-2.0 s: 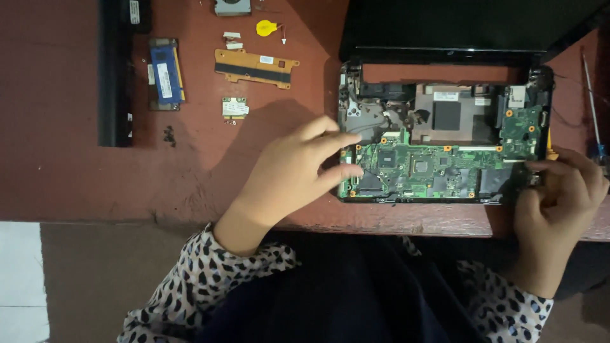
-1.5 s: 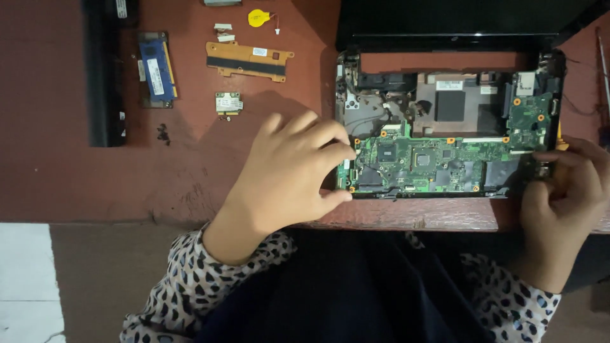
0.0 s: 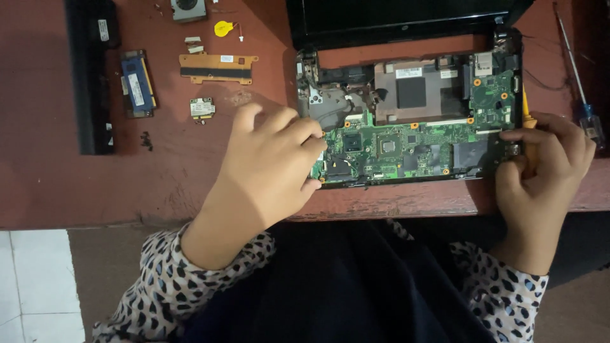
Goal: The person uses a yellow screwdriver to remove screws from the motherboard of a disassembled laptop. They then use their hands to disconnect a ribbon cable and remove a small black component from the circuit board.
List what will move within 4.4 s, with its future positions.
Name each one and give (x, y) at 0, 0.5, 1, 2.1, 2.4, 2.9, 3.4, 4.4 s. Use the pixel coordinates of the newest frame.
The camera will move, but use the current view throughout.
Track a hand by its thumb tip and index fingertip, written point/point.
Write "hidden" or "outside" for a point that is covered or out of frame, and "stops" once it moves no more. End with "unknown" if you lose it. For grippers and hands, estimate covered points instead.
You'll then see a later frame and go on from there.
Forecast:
left hand: (316, 177)/(314, 149) (323, 178)/(326, 150) (323, 178)/(323, 158) (318, 169)/(314, 157) (318, 170)/(316, 155) (317, 171)/(316, 155) (316, 172)/(314, 150) (285, 166)/(306, 166)

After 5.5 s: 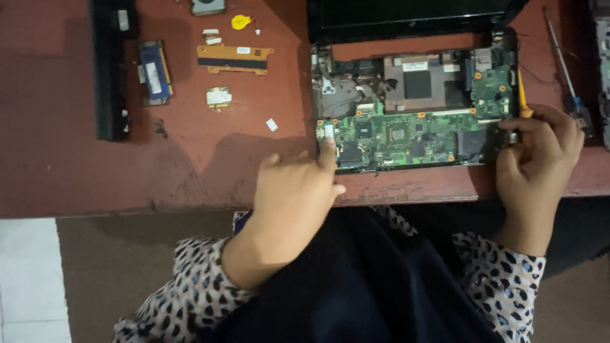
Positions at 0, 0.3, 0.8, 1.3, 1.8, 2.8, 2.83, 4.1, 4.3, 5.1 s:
small white ribbon cable: (272, 125) (272, 125) (272, 125) (272, 125) (287, 128) (345, 155) (344, 155) (345, 164) (346, 168) (343, 171)
left hand: (337, 194)/(326, 142) (334, 187)/(327, 143) (330, 163)/(330, 128) (258, 120)/(275, 109) (278, 121)/(281, 128) (337, 151)/(336, 151) (336, 151)/(335, 151) (335, 137)/(328, 155) (335, 143)/(328, 154) (327, 148)/(332, 162)
right hand: (520, 152)/(506, 130) (518, 154)/(504, 130) (530, 174)/(516, 147) (532, 168)/(518, 145) (528, 166)/(519, 140) (345, 160)/(359, 144) (344, 159)/(358, 145) (347, 176)/(348, 168) (346, 180)/(347, 171) (344, 182)/(349, 174)

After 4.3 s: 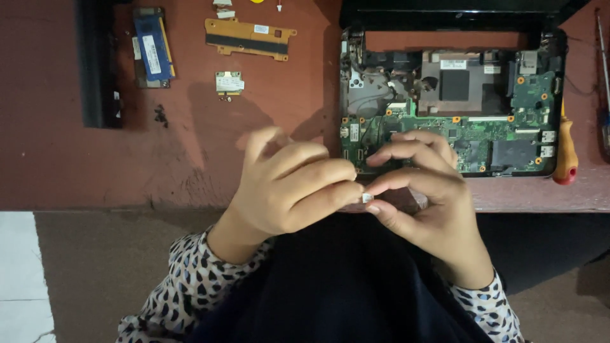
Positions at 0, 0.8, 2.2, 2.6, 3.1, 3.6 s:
small white ribbon cable: (367, 197) (365, 203) (350, 157) (349, 156) (356, 162) (349, 177)
left hand: (361, 180)/(349, 186) (354, 191)/(357, 200) (334, 166)/(334, 157) (332, 166)/(334, 156) (342, 146)/(344, 161) (341, 172)/(340, 178)
right hand: (365, 207)/(365, 194) (365, 212)/(367, 199) (353, 157)/(365, 153) (354, 155)/(364, 154) (357, 170)/(364, 160) (354, 182)/(356, 173)

